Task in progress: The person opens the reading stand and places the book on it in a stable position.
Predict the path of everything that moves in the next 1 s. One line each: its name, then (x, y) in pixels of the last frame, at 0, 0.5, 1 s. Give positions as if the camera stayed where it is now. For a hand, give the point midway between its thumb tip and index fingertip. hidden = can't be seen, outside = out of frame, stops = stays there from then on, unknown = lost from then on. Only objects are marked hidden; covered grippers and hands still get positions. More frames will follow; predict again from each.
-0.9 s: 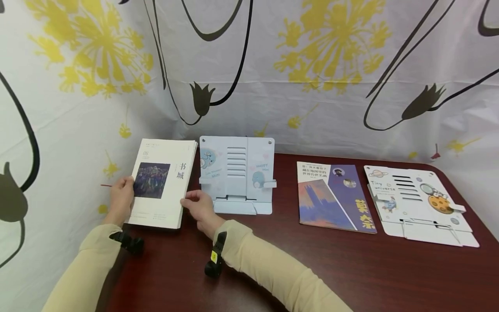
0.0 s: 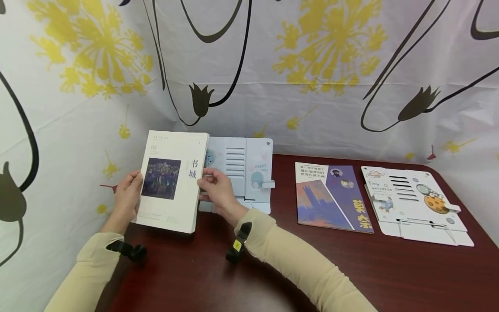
white book with a dark cover picture: (171, 180) (202, 160) (229, 135)
left hand: (147, 172) (175, 155) (202, 134)
right hand: (203, 176) (237, 155) (266, 132)

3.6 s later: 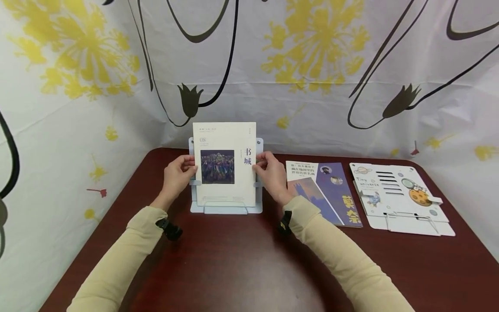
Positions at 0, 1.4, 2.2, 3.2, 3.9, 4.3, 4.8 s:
left hand: (200, 162) (247, 162) (353, 202) (389, 218) (395, 218) stops
right hand: (260, 162) (323, 164) (429, 204) (443, 220) (438, 222) stops

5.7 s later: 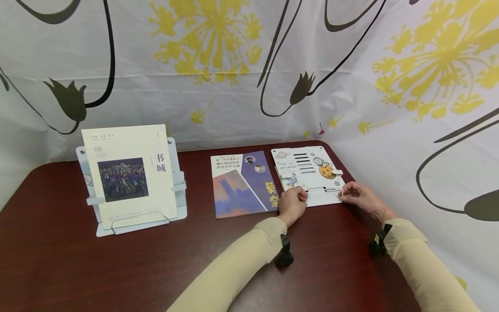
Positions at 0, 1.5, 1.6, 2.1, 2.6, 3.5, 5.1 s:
left hand: (310, 200) (284, 172) (282, 171) (281, 171) (281, 170) (283, 170) (288, 167)
right hand: (346, 196) (350, 165) (348, 163) (341, 164) (339, 166) (339, 167) (346, 161)

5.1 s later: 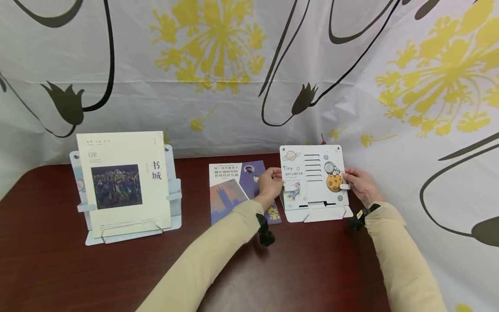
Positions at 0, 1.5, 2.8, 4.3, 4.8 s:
white reading stand with astronaut cartoon: (314, 180) (324, 183) (331, 199) (324, 214) (315, 219)
left hand: (287, 177) (300, 146) (350, 165) (347, 184) (339, 190)
right hand: (347, 173) (365, 191) (369, 219) (364, 237) (343, 229)

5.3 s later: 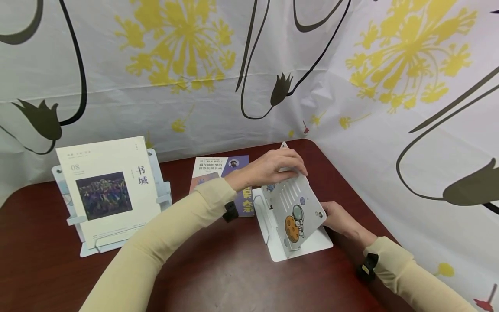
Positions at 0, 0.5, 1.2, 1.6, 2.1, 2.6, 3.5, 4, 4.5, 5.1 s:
white reading stand with astronaut cartoon: (292, 204) (287, 205) (285, 205) (283, 206) (280, 208) (275, 210) (278, 211) (283, 211) (287, 211) (292, 213)
left hand: (307, 175) (297, 176) (293, 177) (292, 177) (290, 179) (286, 180) (293, 182) (302, 183) (309, 185) (318, 189)
right hand: (315, 216) (313, 223) (314, 224) (317, 224) (317, 228) (315, 234) stops

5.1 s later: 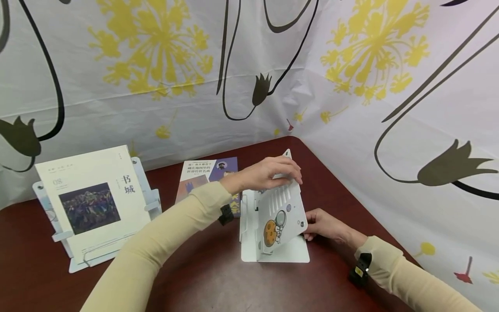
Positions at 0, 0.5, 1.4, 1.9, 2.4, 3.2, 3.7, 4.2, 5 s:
left hand: (300, 182) (303, 184) (308, 186) (310, 186) (309, 182) (279, 169) (280, 174) (280, 175) (267, 170)
right hand: (301, 230) (301, 230) (304, 232) (306, 233) (306, 235) (310, 252) (290, 253) (286, 250) (307, 233)

